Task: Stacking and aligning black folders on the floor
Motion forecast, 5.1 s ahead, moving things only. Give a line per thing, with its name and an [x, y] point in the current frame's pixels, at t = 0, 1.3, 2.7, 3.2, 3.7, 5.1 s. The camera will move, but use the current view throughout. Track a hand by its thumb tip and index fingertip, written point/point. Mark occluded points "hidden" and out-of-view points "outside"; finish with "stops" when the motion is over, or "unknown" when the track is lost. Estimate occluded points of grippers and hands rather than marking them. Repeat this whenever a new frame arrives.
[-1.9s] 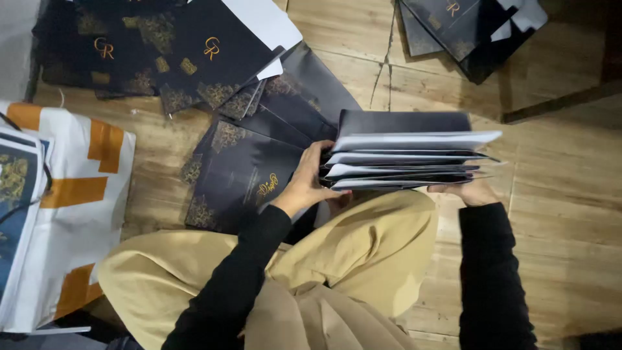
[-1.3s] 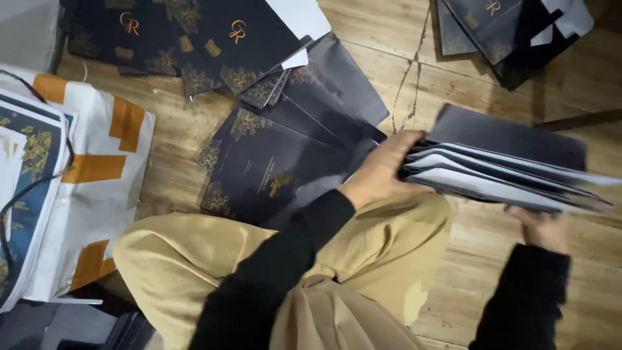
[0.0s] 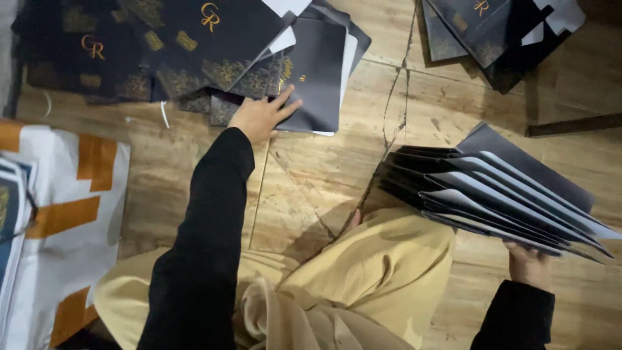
stack of black folders: [491, 199] [268, 184] [253, 209] [268, 258] [238, 232] [166, 187]
left hand: [276, 135]/[301, 101] [244, 239]/[182, 195] [200, 269]/[169, 206] [149, 299]/[148, 238] [207, 266]/[149, 232] [134, 228]/[78, 202]
right hand: [516, 235]/[521, 221] [291, 242]/[328, 207] [288, 128]/[270, 98] [331, 241]/[325, 189] [298, 226]/[306, 182] [211, 204]/[238, 141]

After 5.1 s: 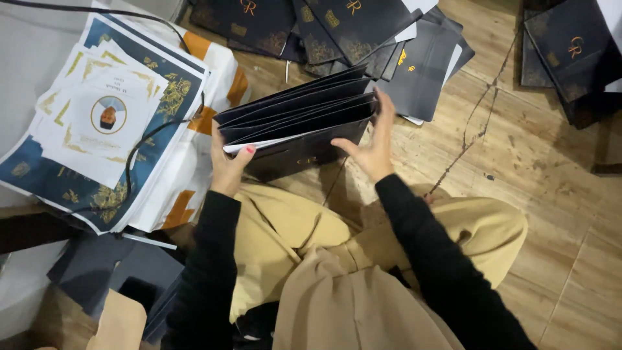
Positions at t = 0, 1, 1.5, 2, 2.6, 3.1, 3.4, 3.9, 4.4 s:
stack of black folders: [296, 122] [297, 125] [297, 120] [313, 134] [304, 138] [297, 141] [297, 138] [301, 145] [299, 129]
single black folder with gold monogram: [303, 151] [300, 181] [427, 171] [329, 144] [310, 154] hidden hidden hidden hidden
left hand: [253, 151]/[216, 118] [219, 159]/[219, 106] [228, 163]/[217, 107] [280, 177]/[235, 114] [270, 180]/[240, 120] [237, 155]/[243, 117] [225, 143]/[242, 117] [246, 151]/[253, 133] [244, 113]/[245, 110]
right hand: [331, 144]/[376, 95] [337, 187]/[344, 177] [424, 208]/[446, 207] [306, 188]/[319, 163] [328, 163]/[385, 129] [310, 187]/[321, 138] [312, 183]/[323, 135] [305, 178]/[311, 129] [315, 176]/[316, 150]

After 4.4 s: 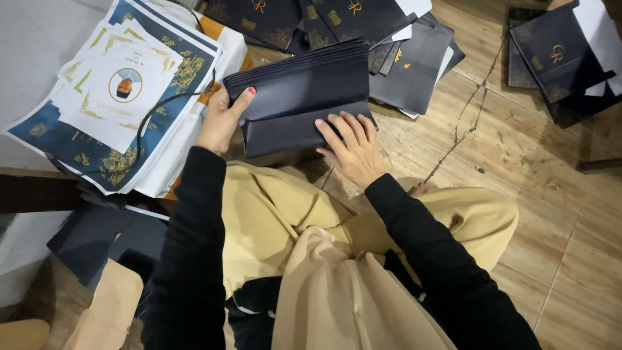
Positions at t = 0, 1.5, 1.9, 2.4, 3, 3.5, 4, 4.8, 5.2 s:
stack of black folders: [303, 102] [303, 110] [308, 113] [305, 106] [304, 108] [310, 120] [308, 124] [306, 107] [303, 99]
left hand: [254, 85]/[254, 84] [271, 114]/[264, 94] [254, 81]/[255, 79] [247, 68]/[253, 87] [257, 82]/[254, 86] [263, 101]/[257, 101] [276, 109]/[271, 101] [262, 68]/[255, 75] [256, 65]/[255, 66]
right hand: [316, 147]/[318, 121] [306, 151]/[323, 130] [316, 167]/[326, 149] [315, 158]/[309, 99] [314, 156]/[310, 111] [321, 164]/[312, 117] [319, 157]/[311, 118] [318, 154]/[311, 114] [312, 156]/[302, 98]

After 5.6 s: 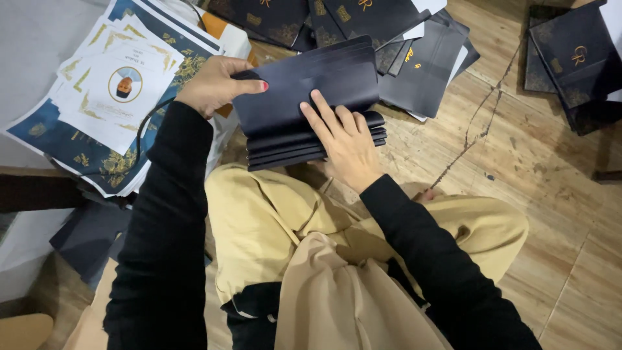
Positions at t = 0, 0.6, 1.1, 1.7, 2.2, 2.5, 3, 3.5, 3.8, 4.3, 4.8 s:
stack of black folders: [311, 109] [307, 109] [310, 109] [309, 109] [309, 110] [311, 122] [306, 115] [312, 124] [312, 126] [308, 117] [305, 117]
left hand: [269, 86]/[267, 83] [259, 61]/[255, 60] [264, 78]/[258, 79] [250, 58]/[251, 64] [253, 65]/[255, 70] [263, 90]/[264, 91] [246, 53]/[247, 56] [257, 91]/[260, 87] [259, 90]/[264, 89] [240, 49]/[244, 51] [258, 95]/[262, 100]
right hand: [333, 149]/[306, 104] [325, 156]/[313, 133] [317, 150]/[320, 134] [317, 163]/[312, 123] [315, 162]/[302, 103] [315, 161]/[300, 111] [330, 154]/[308, 126] [316, 164]/[305, 104] [321, 169]/[303, 112] [317, 165]/[310, 126] [323, 151]/[307, 92]

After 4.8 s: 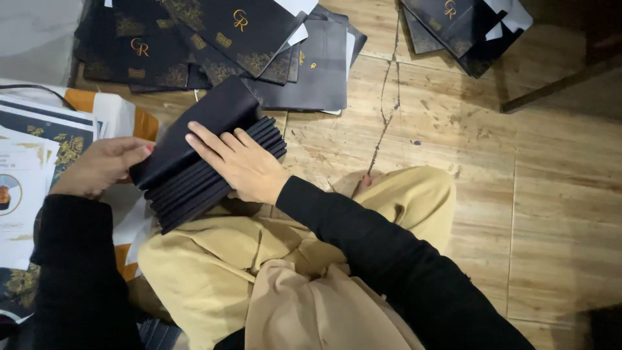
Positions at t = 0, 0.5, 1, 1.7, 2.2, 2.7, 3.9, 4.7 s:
stack of black folders: [207, 156] [208, 147] [192, 149] [211, 153] [220, 145] [225, 148] [228, 168] [214, 157]
left hand: [151, 150]/[160, 153] [205, 208]/[174, 139] [189, 194]/[153, 146] [198, 197]/[141, 164] [206, 189]/[149, 159] [207, 189]/[165, 159] [214, 200]/[183, 162] [200, 201]/[177, 159]
right hand: [237, 182]/[189, 136] [233, 194]/[181, 132] [237, 171]/[200, 108] [250, 158]/[250, 87] [254, 148]/[262, 81] [264, 161]/[268, 98] [193, 210]/[144, 99] [149, 246]/[128, 143]

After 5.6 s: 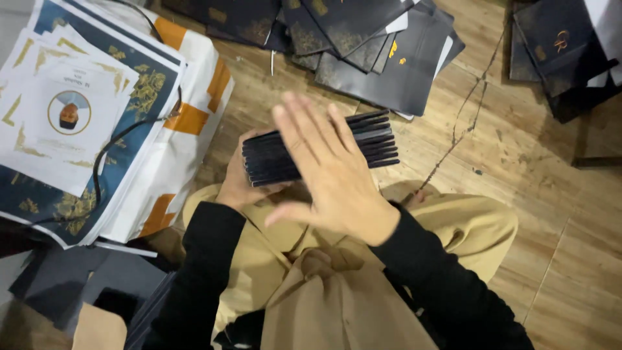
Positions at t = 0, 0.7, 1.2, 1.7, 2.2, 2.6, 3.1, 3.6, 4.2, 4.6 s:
stack of black folders: [321, 149] [305, 152] [300, 143] [304, 142] [305, 135] [297, 144] [301, 143] [295, 144] [282, 150] [294, 151]
left hand: [288, 191]/[264, 133] [282, 182]/[258, 128] [274, 181]/[250, 131] [276, 184]/[256, 134] [277, 183]/[258, 140] [282, 180]/[264, 120] [291, 179]/[284, 114] [260, 183]/[241, 118] [311, 186]/[298, 118] [285, 187]/[279, 107]
right hand: [267, 217]/[285, 109] [326, 176]/[321, 119] [294, 199]/[303, 78] [264, 208]/[257, 93] [280, 178]/[255, 113] [324, 175]/[354, 101] [338, 180]/[371, 89] [308, 176]/[302, 116] [332, 178]/[344, 112] [319, 173]/[321, 147]

